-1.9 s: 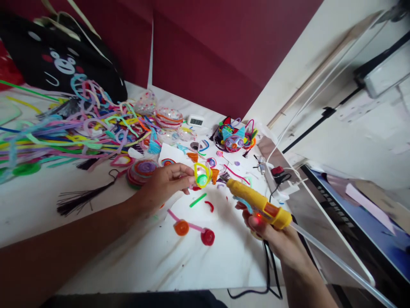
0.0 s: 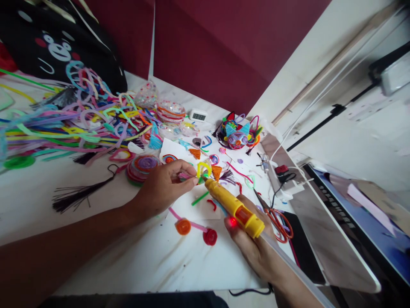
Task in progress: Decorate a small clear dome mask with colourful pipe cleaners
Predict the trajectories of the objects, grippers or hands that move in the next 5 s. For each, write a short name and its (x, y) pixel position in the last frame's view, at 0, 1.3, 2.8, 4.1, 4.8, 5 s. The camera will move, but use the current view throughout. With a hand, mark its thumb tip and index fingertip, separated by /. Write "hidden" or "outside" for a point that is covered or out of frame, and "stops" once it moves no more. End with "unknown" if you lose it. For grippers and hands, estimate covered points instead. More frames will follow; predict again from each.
yellow hot glue gun: (236, 210) (241, 203) (241, 203) (235, 208) (241, 204) (243, 203)
right hand: (230, 220)/(228, 218) (234, 214)/(234, 215) (233, 215)/(234, 218) (226, 221)/(233, 227) (234, 219)/(235, 222) (235, 217)/(236, 221)

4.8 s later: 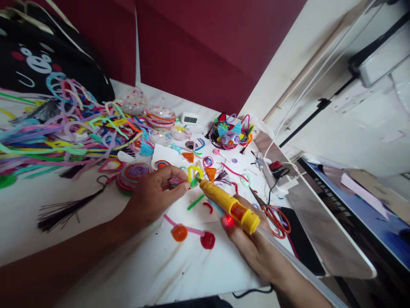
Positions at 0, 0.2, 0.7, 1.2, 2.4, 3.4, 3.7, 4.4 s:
clear dome mask with yellow and green pipe-cleaner eyes: (193, 178) (194, 178) (194, 177) (192, 173) (196, 180) (196, 188) stops
yellow hot glue gun: (231, 207) (234, 206) (235, 205) (253, 209) (230, 230) stops
short curved red pipe cleaner: (209, 206) (209, 206) (209, 206) (209, 206) (211, 193) (197, 186) stops
left hand: (189, 183)/(183, 182) (189, 185)/(183, 181) (189, 184)/(183, 181) (189, 179)/(183, 175) (192, 186)/(187, 180) (193, 190)/(192, 185) (193, 190)/(190, 186) (189, 191)/(186, 188)
right hand: (227, 221)/(229, 224) (228, 219)/(229, 223) (228, 218)/(231, 222) (247, 222)/(244, 213) (215, 196)/(213, 197) (205, 184)/(200, 186) (204, 186)/(198, 189) (204, 188)/(199, 187)

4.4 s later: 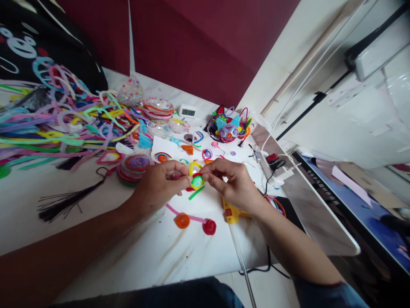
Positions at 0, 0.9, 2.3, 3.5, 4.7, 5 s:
clear dome mask with yellow and green pipe-cleaner eyes: (195, 177) (197, 178) (196, 176) (195, 181) (201, 189) (200, 189)
short curved red pipe cleaner: (197, 175) (199, 173) (197, 172) (196, 178) (202, 185) (202, 185)
left hand: (191, 180)/(188, 178) (192, 180)/(187, 176) (192, 179)/(188, 176) (190, 182)/(189, 180) (195, 188)/(190, 185) (195, 189)/(190, 184)
right hand: (205, 177)/(201, 176) (208, 177)/(207, 171) (206, 176)/(205, 174) (205, 182)/(195, 181) (206, 198)/(203, 167) (207, 199)/(201, 167)

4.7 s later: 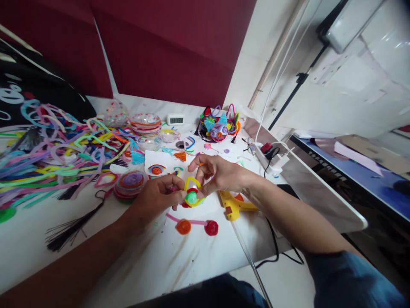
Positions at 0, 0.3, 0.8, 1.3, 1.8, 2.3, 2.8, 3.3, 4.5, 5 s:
clear dome mask with yellow and green pipe-cleaner eyes: (192, 194) (192, 194) (194, 195) (194, 195) (193, 196) (190, 192) (190, 192) (188, 191) (182, 175) (179, 176)
short curved red pipe cleaner: (192, 190) (193, 190) (194, 190) (194, 191) (193, 191) (191, 186) (191, 187) (188, 185) (179, 169) (183, 171)
right hand: (197, 202)/(191, 173) (199, 203)/(189, 173) (200, 204)/(189, 175) (203, 204)/(191, 179) (199, 203)/(190, 175) (199, 200)/(189, 174) (200, 200)/(189, 174) (199, 198)/(188, 172) (186, 181)/(177, 155) (188, 179)/(182, 158)

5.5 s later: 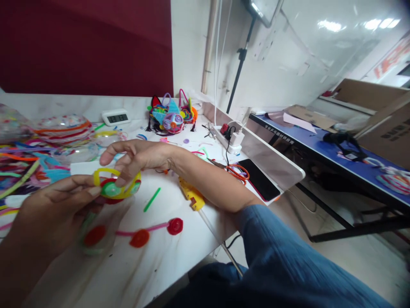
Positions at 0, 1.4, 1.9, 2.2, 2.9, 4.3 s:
clear dome mask with yellow and green pipe-cleaner eyes: (116, 186) (113, 192) (113, 192) (113, 192) (113, 191) (109, 191)

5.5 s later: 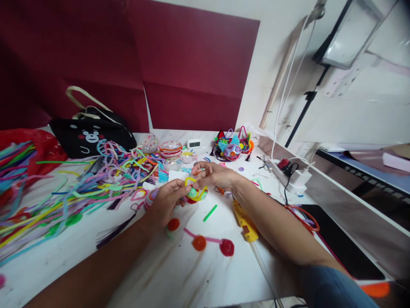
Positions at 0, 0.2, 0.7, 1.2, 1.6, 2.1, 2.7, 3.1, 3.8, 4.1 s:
clear dome mask with yellow and green pipe-cleaner eyes: (194, 192) (193, 189) (192, 185) (191, 184) (193, 183) (194, 182) (195, 183) (194, 185) (203, 193) (204, 197)
short curved red pipe cleaner: (192, 188) (190, 184) (188, 180) (185, 178) (188, 176) (189, 177) (189, 178) (187, 178) (194, 185) (195, 188)
left hand: (192, 187)/(186, 189) (191, 185)/(186, 187) (186, 182)/(183, 183) (178, 178)/(185, 178) (181, 180)/(182, 180) (184, 181)/(180, 181) (184, 182)/(181, 180) (184, 183)/(187, 178) (194, 188)/(201, 183) (193, 188)/(200, 185)
right hand: (195, 190)/(194, 174) (194, 181)/(195, 169) (197, 155)/(200, 153) (216, 172)/(221, 168) (225, 200)/(225, 192) (264, 223)/(257, 219) (291, 234)/(287, 229) (297, 237)/(297, 232) (237, 209)/(228, 201) (221, 204)/(214, 197)

